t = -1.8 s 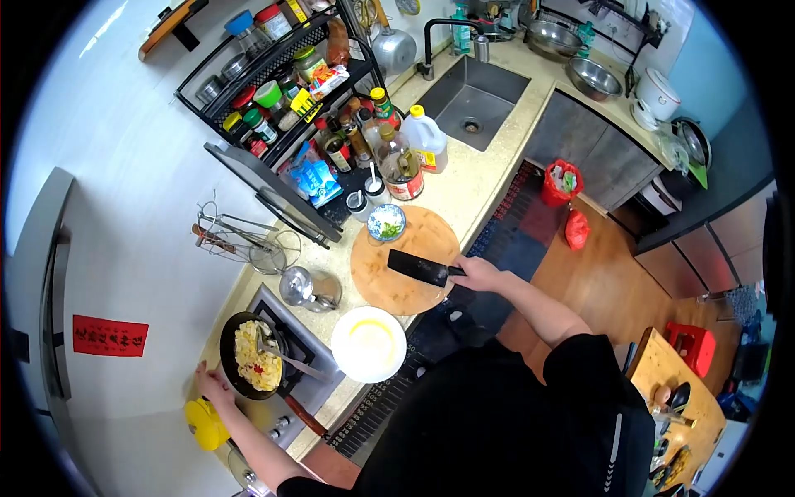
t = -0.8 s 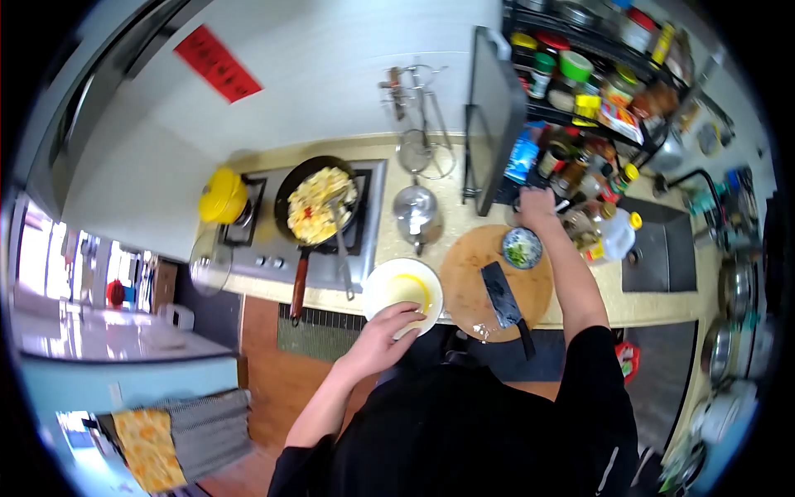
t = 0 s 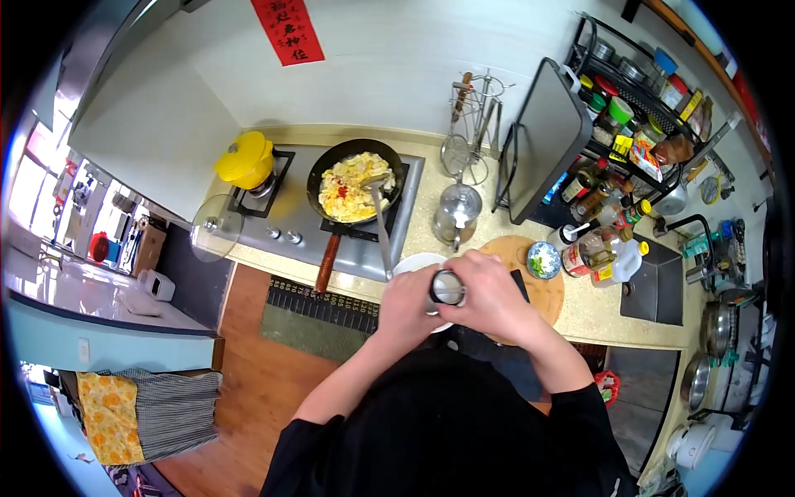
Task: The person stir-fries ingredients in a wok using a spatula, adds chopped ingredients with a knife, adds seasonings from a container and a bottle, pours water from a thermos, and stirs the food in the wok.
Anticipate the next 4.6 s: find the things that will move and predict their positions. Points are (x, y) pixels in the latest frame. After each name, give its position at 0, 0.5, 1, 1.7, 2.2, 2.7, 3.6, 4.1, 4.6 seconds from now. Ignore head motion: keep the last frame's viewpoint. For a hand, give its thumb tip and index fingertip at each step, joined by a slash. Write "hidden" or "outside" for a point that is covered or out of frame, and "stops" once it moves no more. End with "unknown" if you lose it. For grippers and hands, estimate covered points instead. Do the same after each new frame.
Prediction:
small glass seasoning jar: (447, 288) (304, 270) (288, 250) (293, 218) (283, 224) (273, 229) (304, 216) (484, 268) (551, 224)
small white seasoning spoon: (451, 290) (307, 268) (288, 248) (306, 210) (348, 158) (357, 155) (308, 213) (487, 270) (555, 224)
left hand: (450, 311)/(442, 267) (313, 282)/(291, 251) (293, 259)/(275, 230) (304, 230)/(287, 205) (293, 234)/(277, 211) (284, 239)/(268, 216) (312, 231)/(300, 201) (489, 291)/(491, 247) (557, 236)/(550, 211)
right hand: (444, 306)/(450, 272) (316, 273)/(330, 272) (295, 255)/(305, 255) (332, 210)/(329, 221) (371, 159)/(366, 169) (376, 157)/(371, 167) (326, 223)/(336, 231) (528, 309)/(530, 318) (591, 309)/(596, 306)

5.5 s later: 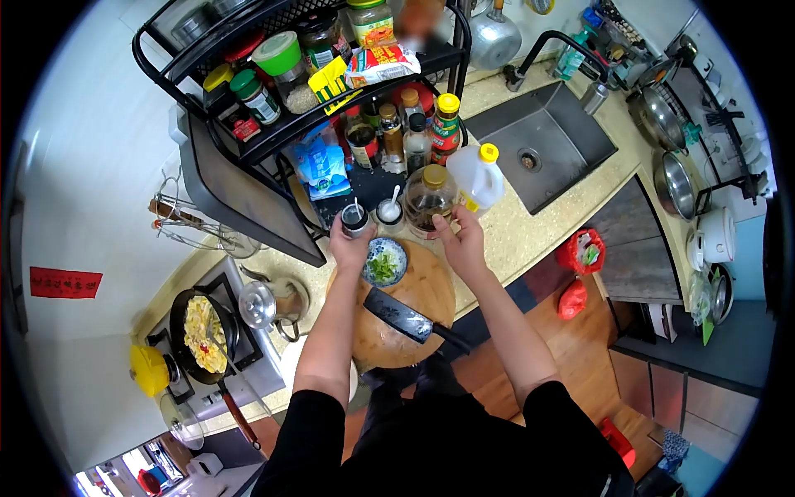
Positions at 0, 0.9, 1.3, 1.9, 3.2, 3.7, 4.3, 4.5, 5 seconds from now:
large soy sauce bottle with red label: (430, 203) (470, 240) (476, 260) (334, 460) (218, 439) (224, 447) (268, 463) (266, 454) (242, 415)
gold bottle cap: (435, 176) (479, 209) (474, 241) outside hidden (198, 449) hidden hidden hidden
metal spatula: (234, 368) (234, 368) (234, 368) (234, 368) (234, 368) (234, 368) (235, 354) (204, 370) (172, 378)
left hand: (371, 226)/(347, 210) (378, 232)/(355, 212) (385, 275)/(369, 251) (296, 483)/(288, 471) (166, 427)/(169, 420) (205, 425)/(214, 433) (269, 382)/(273, 381) (228, 406)/(227, 396) (176, 415)/(181, 414)
right hand: (432, 222)/(440, 215) (488, 251)/(484, 250) (488, 282)/(487, 280) (345, 473)/(353, 465) (206, 453)/(218, 454) (198, 450)/(208, 451) (248, 471)/(257, 471) (242, 459)/(254, 460) (215, 421)/(227, 420)

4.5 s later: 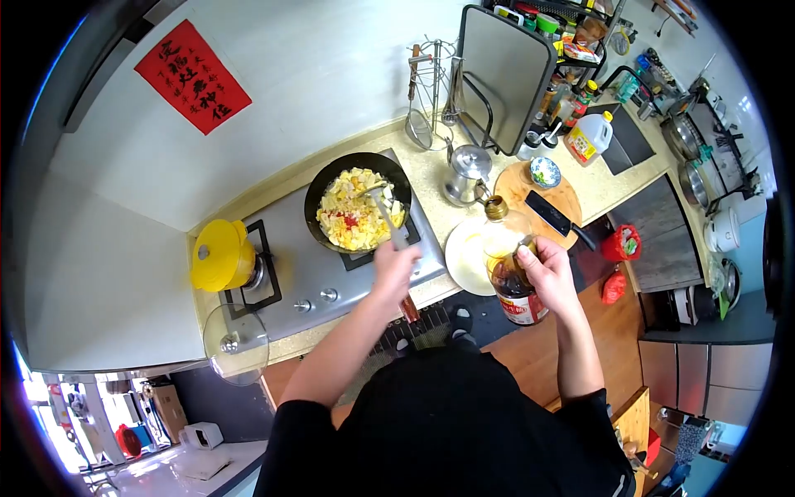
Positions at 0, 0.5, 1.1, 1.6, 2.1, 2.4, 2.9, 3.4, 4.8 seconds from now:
large soy sauce bottle with red label: (514, 268) (472, 239) (435, 225) (427, 220) stops
metal spatula: (386, 216) (333, 219) (346, 245) (345, 250) (347, 249) (348, 249) (348, 248) stops
left hand: (418, 255)/(411, 249) (321, 268)/(323, 272) (331, 306)/(336, 302) (330, 311)/(335, 308) (331, 311)/(336, 309) (331, 312)/(338, 306) stops
right hand: (519, 249)/(521, 260) (466, 223)/(470, 231) (402, 207)/(424, 208) (386, 215)/(404, 209) (380, 221)/(397, 215) stops

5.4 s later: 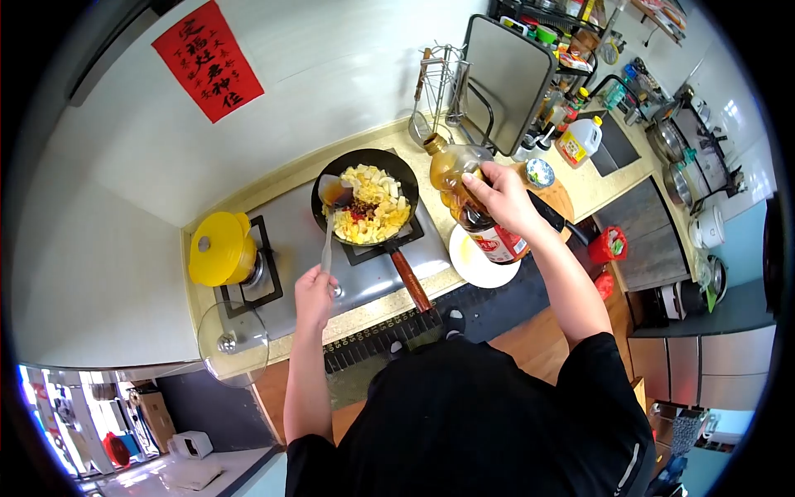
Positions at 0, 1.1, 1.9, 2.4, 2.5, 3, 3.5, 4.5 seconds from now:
large soy sauce bottle with red label: (476, 203) (508, 273) (633, 266) (672, 220) (672, 218) (631, 179) (567, 136) (554, 144)
gold bottle cap: hidden (401, 258) (580, 256) (645, 227) (646, 227) (621, 156) (577, 114) hidden
metal spatula: (329, 224) (371, 221) (384, 223) (384, 223) (384, 223) (384, 223) (384, 223) (389, 215)
left hand: (329, 272)/(334, 267) (415, 262)/(412, 242) (587, 261)/(582, 234) (641, 236)/(648, 222) (642, 233)/(650, 222) (633, 209)/(639, 184) (543, 294)/(526, 274) (381, 314)/(389, 312)
right hand: (464, 178)/(469, 184) (507, 278)/(509, 282) (581, 290)/(586, 294) (647, 240)/(644, 250) (649, 235)/(645, 244) (632, 176)/(629, 185) (581, 133)/(574, 137) (401, 250)/(403, 246)

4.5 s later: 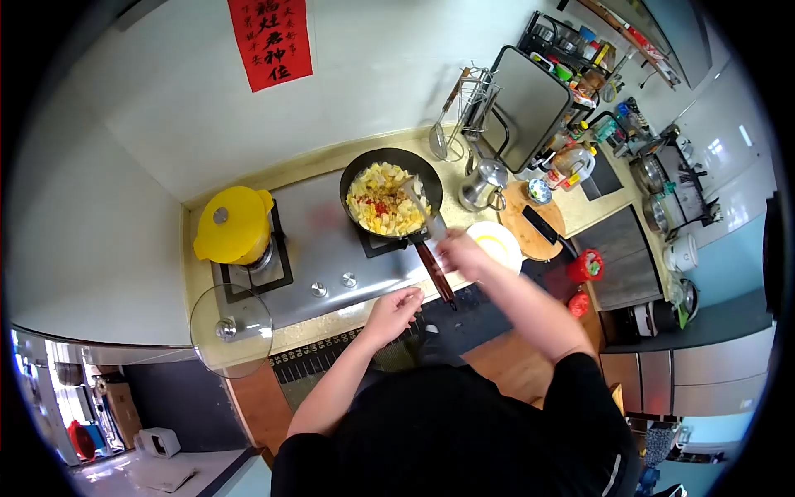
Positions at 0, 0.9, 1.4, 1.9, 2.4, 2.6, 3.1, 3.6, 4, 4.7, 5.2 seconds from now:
metal spatula: (421, 209) (426, 217) (413, 189) (440, 189) (410, 194) (420, 181) (428, 187) (438, 194) (443, 202) (430, 200) (442, 182)
left hand: (419, 296)/(422, 297) (428, 317)/(412, 295) (412, 329)/(405, 316) (393, 338)/(387, 328) (386, 338)/(381, 328) (386, 340)/(380, 331) (383, 339)/(377, 331) (404, 329)/(399, 318) (442, 298)/(435, 287) (448, 286)/(445, 283) (441, 295)/(437, 287)
right hand: (437, 240)/(436, 238) (465, 227)/(469, 232) (443, 203)/(443, 202) (472, 164)/(474, 160) (444, 203)/(443, 204) (461, 176)/(463, 177) (431, 209)/(431, 208) (472, 169)/(472, 171) (476, 211)/(479, 212) (472, 214)/(472, 211) (477, 157)/(475, 156)

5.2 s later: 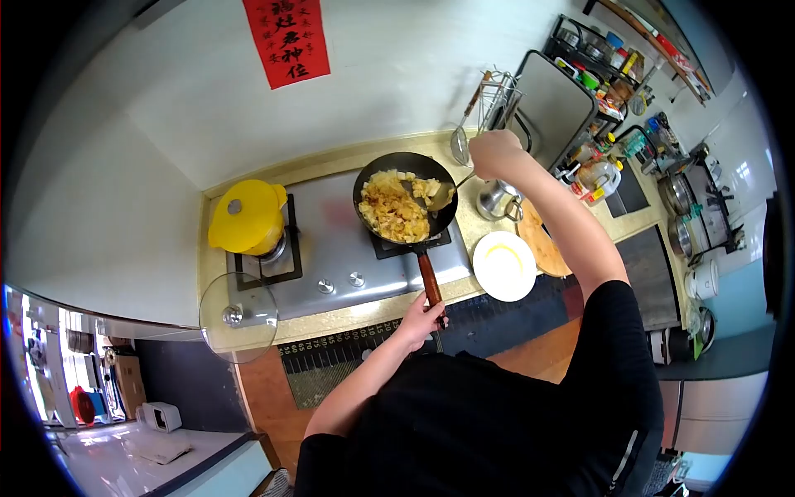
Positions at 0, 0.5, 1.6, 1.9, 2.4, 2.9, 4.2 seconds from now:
metal spatula: (453, 188) hidden (428, 208) (411, 210) (456, 202) (420, 222) (450, 265)
left hand: (443, 303)/(442, 295) (439, 307)/(438, 297) (437, 307)/(437, 297) (438, 307)/(438, 297) (438, 306)/(438, 298) (436, 307)/(436, 298) (405, 313)/(412, 321)
right hand: (488, 164)/(487, 163) (431, 196)/(436, 195) (459, 246)/(457, 228) (447, 242)/(442, 230) (515, 229)/(503, 222) (462, 251)/(451, 239) (493, 367)/(496, 357)

